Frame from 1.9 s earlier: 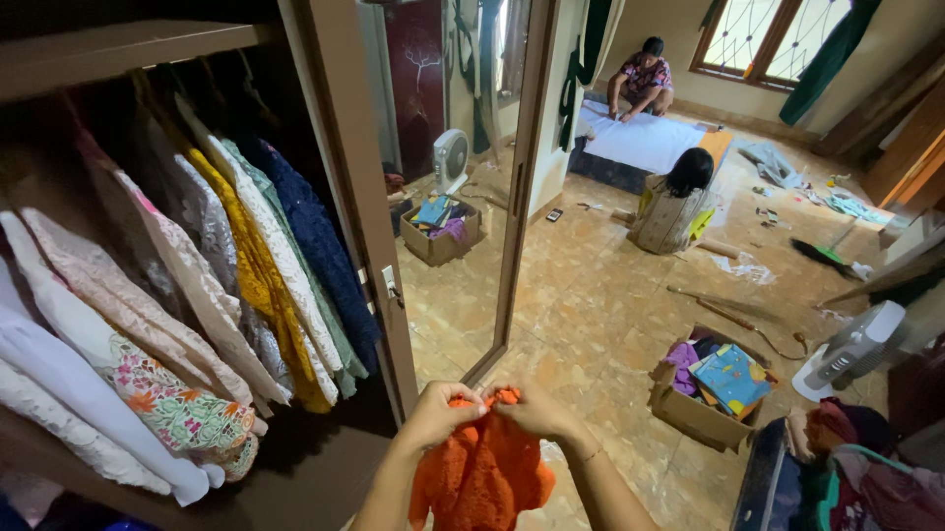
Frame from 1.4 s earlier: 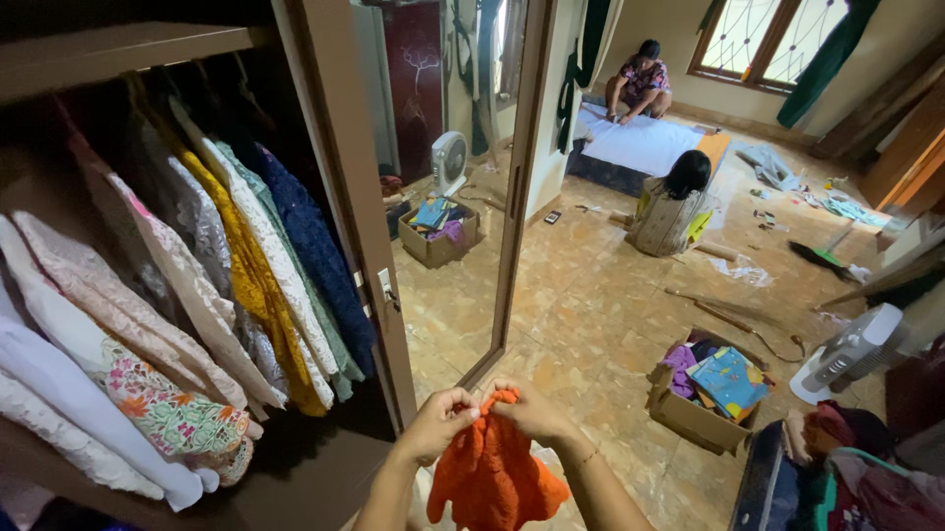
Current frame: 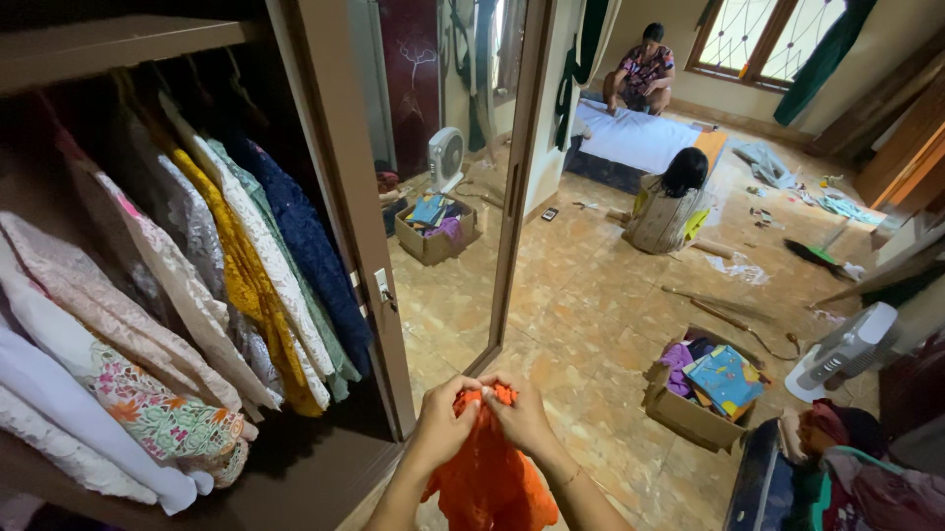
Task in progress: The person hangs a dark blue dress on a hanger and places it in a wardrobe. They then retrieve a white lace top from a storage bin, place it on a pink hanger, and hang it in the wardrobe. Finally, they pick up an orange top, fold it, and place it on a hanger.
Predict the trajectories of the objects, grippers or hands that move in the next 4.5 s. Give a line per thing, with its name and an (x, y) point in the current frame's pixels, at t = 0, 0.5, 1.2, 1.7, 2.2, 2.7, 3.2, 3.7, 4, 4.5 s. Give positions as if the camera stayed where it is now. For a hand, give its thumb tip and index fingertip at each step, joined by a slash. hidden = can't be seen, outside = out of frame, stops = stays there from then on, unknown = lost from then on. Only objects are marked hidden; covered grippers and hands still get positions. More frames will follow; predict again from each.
orange lace top: (487, 469) (484, 467) (491, 478) (494, 471) (491, 477) (489, 465) (482, 490) (481, 480) stops
left hand: (477, 399)/(476, 388) (476, 404)/(471, 398) (488, 425)/(488, 423) (491, 417)/(491, 420) (483, 403)/(486, 397) (486, 429)/(481, 422) (486, 432)/(489, 429) (479, 422)/(479, 423) (475, 418)/(472, 415) (469, 400)/(474, 396)
right hand: (485, 391)/(480, 387) (485, 395)/(489, 404) (502, 409)/(499, 413) (491, 420)/(501, 423) (490, 402)/(501, 399) (499, 395)/(490, 395) (504, 421)/(515, 417) (492, 430)/(496, 424) (485, 419)/(485, 417) (479, 408)/(485, 409)

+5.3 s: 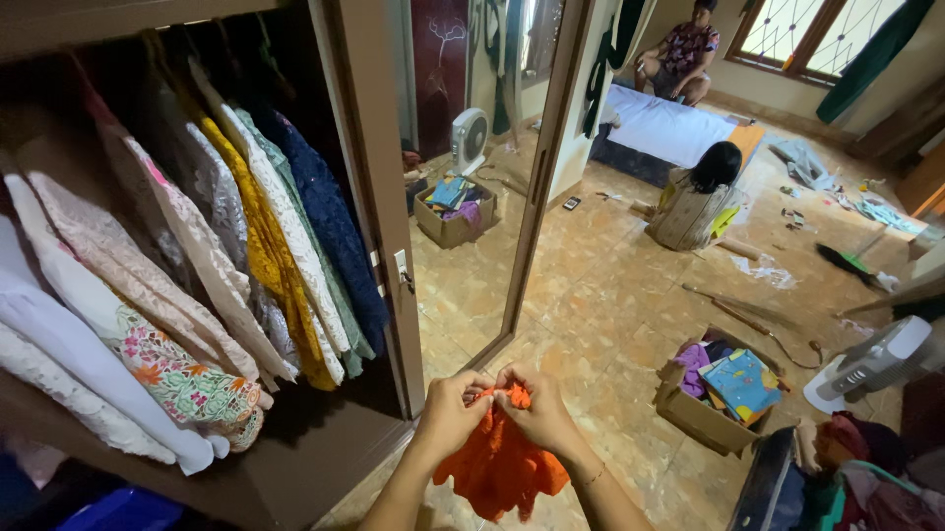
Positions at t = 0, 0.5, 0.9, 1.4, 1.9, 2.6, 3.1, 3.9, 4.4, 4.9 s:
orange lace top: (498, 457) (495, 470) (494, 470) (510, 470) (495, 471) (490, 475) (476, 476) (502, 464) (502, 447) (510, 439)
left hand: (491, 394)/(491, 384) (498, 399)/(495, 390) (486, 387)/(485, 382) (502, 414)/(507, 412) (494, 407)/(498, 411) (480, 405)/(482, 408) (471, 405)/(480, 394) (488, 405)/(485, 408) (491, 395)/(496, 397) (500, 387)/(504, 386)
right hand: (498, 393)/(504, 386) (502, 386)/(504, 380) (493, 419)/(492, 406) (524, 388)/(515, 391) (515, 410)/(506, 408) (491, 411)/(493, 412) (482, 398)/(485, 390) (499, 391)/(494, 391) (505, 394)/(516, 392) (508, 387)/(511, 387)

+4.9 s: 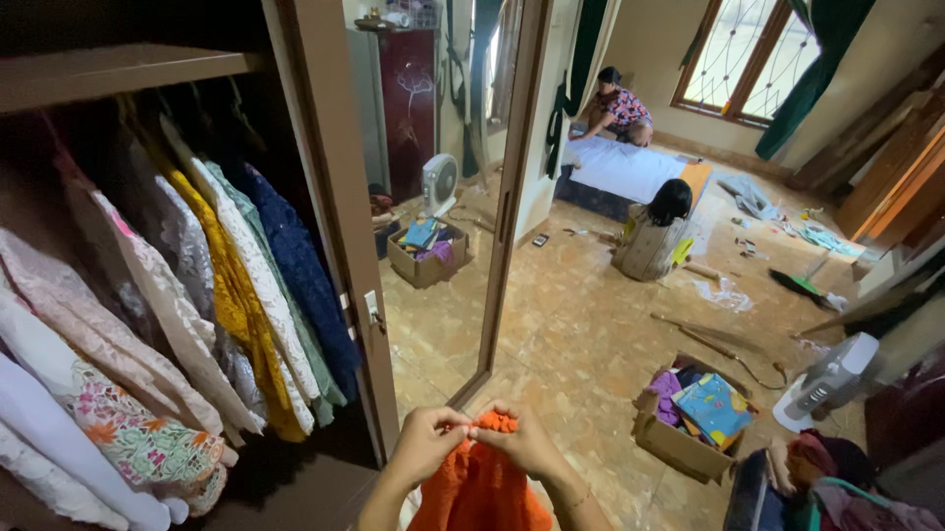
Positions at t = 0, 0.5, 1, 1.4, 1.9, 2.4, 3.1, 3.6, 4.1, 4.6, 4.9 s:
orange lace top: (477, 484) (470, 481) (433, 494) (403, 488) (384, 459) (381, 490) outside (191, 516) (117, 465) (45, 473) (56, 482)
pale lace top with pink hanger: (162, 298) (162, 298) (162, 298) (162, 298) (162, 298) (162, 298) (162, 298) (162, 298) (162, 298) (193, 276) (265, 287)
left hand: (466, 431)/(470, 429) (455, 421)/(460, 416) (396, 436)/(397, 423) (282, 460)/(295, 448) (368, 458)/(368, 436) (281, 438)/(287, 437) outside (106, 464)/(131, 472) (60, 443)/(84, 381) outside outside
right hand: (473, 430)/(476, 429) (465, 422)/(469, 419) (447, 395)/(447, 403) (424, 359)/(433, 363) (376, 335)/(381, 323) (446, 398)/(444, 381) (244, 511)/(266, 474) (224, 430)/(230, 407) (145, 179)/(154, 182) (159, 183)/(149, 179) (288, 218)/(271, 213)

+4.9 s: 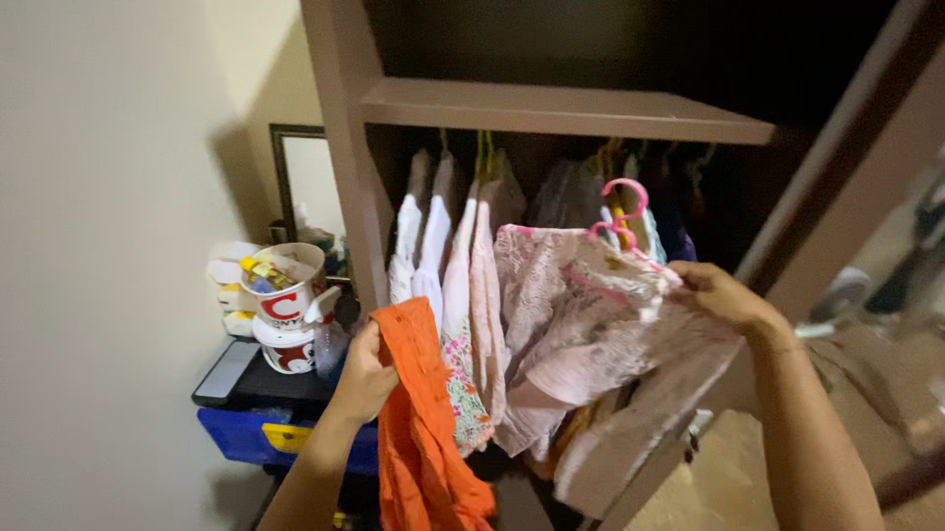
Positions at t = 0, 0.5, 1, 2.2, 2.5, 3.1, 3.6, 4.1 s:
orange lace top: (424, 428) (430, 466) outside outside outside outside outside outside
pale lace top with pink hanger: (605, 347) outside outside outside outside outside outside outside
left hand: (423, 358)/(420, 319) (426, 406)/(465, 344) outside/(584, 504) outside outside (567, 467)/(552, 463) (575, 455)/(561, 459) (557, 485)/(545, 488)
right hand: (666, 297)/(651, 283) (857, 499)/(837, 486) outside outside outside outside outside outside

